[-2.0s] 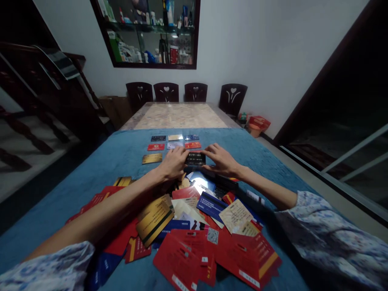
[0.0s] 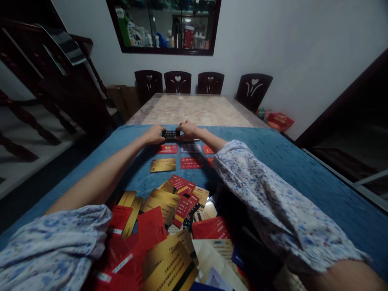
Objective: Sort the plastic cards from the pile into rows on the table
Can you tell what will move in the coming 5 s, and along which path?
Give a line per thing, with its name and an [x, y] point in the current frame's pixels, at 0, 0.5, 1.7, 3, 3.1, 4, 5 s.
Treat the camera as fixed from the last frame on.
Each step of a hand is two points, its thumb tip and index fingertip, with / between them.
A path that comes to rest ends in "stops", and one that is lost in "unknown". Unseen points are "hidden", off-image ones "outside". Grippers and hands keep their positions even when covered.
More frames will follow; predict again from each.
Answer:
blue card with white text: hidden hidden hidden hidden hidden [302, 243] [291, 225]
left hand: [163, 140]/[166, 135] [163, 141]/[166, 138] [161, 142]/[163, 138] [162, 138]/[166, 135] [163, 139]/[168, 137] [207, 173]/[217, 172] [282, 227]/[284, 224]
right hand: [178, 140]/[177, 134] [176, 141]/[175, 136] [179, 140]/[177, 136] [227, 147]/[224, 149] [230, 150]/[227, 152] [272, 190]/[268, 190] [306, 247]/[290, 218]

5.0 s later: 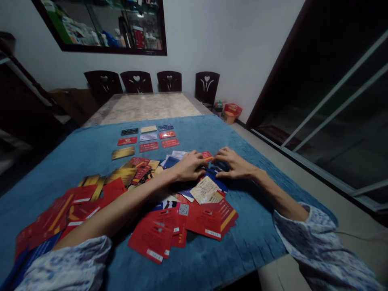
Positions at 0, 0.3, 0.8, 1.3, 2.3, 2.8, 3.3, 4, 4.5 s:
blue card with white text: [214, 171] [216, 170] [215, 168] [211, 167] [210, 153] [210, 155] [208, 155] [210, 151] [218, 151]
left hand: [204, 171]/[207, 170] [206, 173]/[210, 172] [208, 171]/[210, 169] [199, 168]/[207, 166] [199, 153]/[203, 156] [197, 156]/[206, 149] [196, 157]/[206, 149] [198, 150]/[212, 143] [212, 149]/[225, 130]
right hand: [214, 177]/[210, 166] [214, 178]/[210, 167] [212, 166]/[212, 163] [212, 166]/[209, 162] [215, 158]/[209, 154] [216, 158]/[212, 151] [215, 161]/[210, 150] [216, 155]/[211, 147] [221, 151]/[215, 144]

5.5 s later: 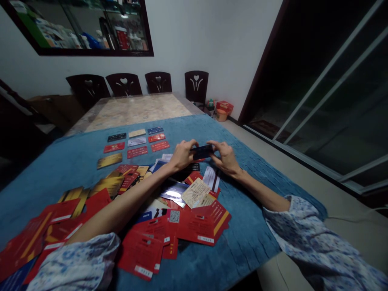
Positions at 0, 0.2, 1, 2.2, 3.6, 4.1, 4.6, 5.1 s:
blue card with white text: [202, 151] [203, 153] [201, 154] [192, 151] [162, 137] [157, 133] [155, 130] [155, 131]
left hand: [193, 152]/[198, 149] [194, 153]/[200, 150] [188, 159]/[198, 148] [183, 158]/[189, 148] [156, 145]/[158, 139] [151, 140]/[153, 135] [150, 137]/[152, 133] [149, 137]/[152, 135]
right hand: [211, 154]/[205, 144] [211, 155]/[204, 148] [208, 158]/[204, 149] [201, 157]/[198, 145] [172, 141]/[168, 135] [166, 138]/[163, 131] [163, 135]/[161, 130] [162, 135]/[160, 130]

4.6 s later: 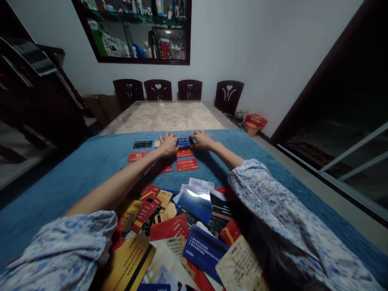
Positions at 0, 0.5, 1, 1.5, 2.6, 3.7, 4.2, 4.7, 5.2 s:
red card with gold stripe: [223, 192] [223, 192] [223, 192] [223, 192] [223, 192] [232, 190] [231, 191] [238, 189] [237, 186]
left hand: [177, 148]/[179, 144] [176, 147]/[178, 144] [174, 148]/[177, 146] [174, 148]/[177, 146] [187, 152]/[192, 148] [223, 188]/[224, 192] [219, 192]/[223, 195] [225, 191]/[227, 193] [226, 188]/[230, 189]

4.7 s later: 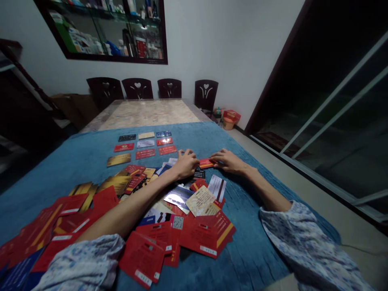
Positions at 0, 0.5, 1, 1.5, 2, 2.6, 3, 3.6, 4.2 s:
red card with gold stripe: [206, 163] [205, 161] [203, 159] [202, 159] [203, 158] [203, 157] [202, 156] [194, 154] [180, 151]
left hand: [196, 165]/[199, 168] [197, 163]/[200, 164] [194, 158]/[197, 160] [191, 159]/[198, 153] [191, 160]/[196, 155] [193, 163]/[198, 154] [193, 164]/[197, 153] [185, 159]/[188, 151] [172, 157]/[174, 150]
right hand: [213, 166]/[207, 163] [213, 160]/[209, 161] [212, 157]/[207, 156] [210, 160]/[205, 155] [210, 162]/[203, 153] [210, 162]/[205, 149] [208, 162]/[206, 149] [201, 159]/[198, 147] [188, 155]/[184, 146]

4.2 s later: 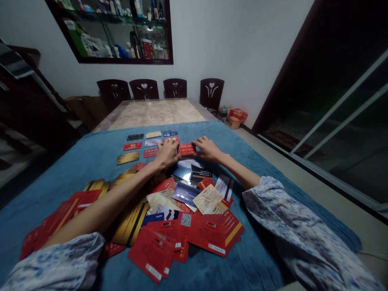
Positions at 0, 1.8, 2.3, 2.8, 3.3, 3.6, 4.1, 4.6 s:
red card with gold stripe: [187, 150] [173, 148] stops
left hand: [179, 156]/[181, 149] [168, 155]/[167, 154] [169, 153]/[170, 150] [172, 165]/[179, 165] [163, 173]/[178, 171] [167, 173]/[179, 173] [168, 173]/[182, 170] [168, 171]/[181, 165]
right hand: [195, 154]/[191, 145] [182, 152]/[180, 150] [182, 152]/[179, 147] [189, 157]/[182, 155] [187, 169]/[181, 166] [187, 174]/[179, 172] [189, 176]/[180, 172] [186, 179]/[182, 169]

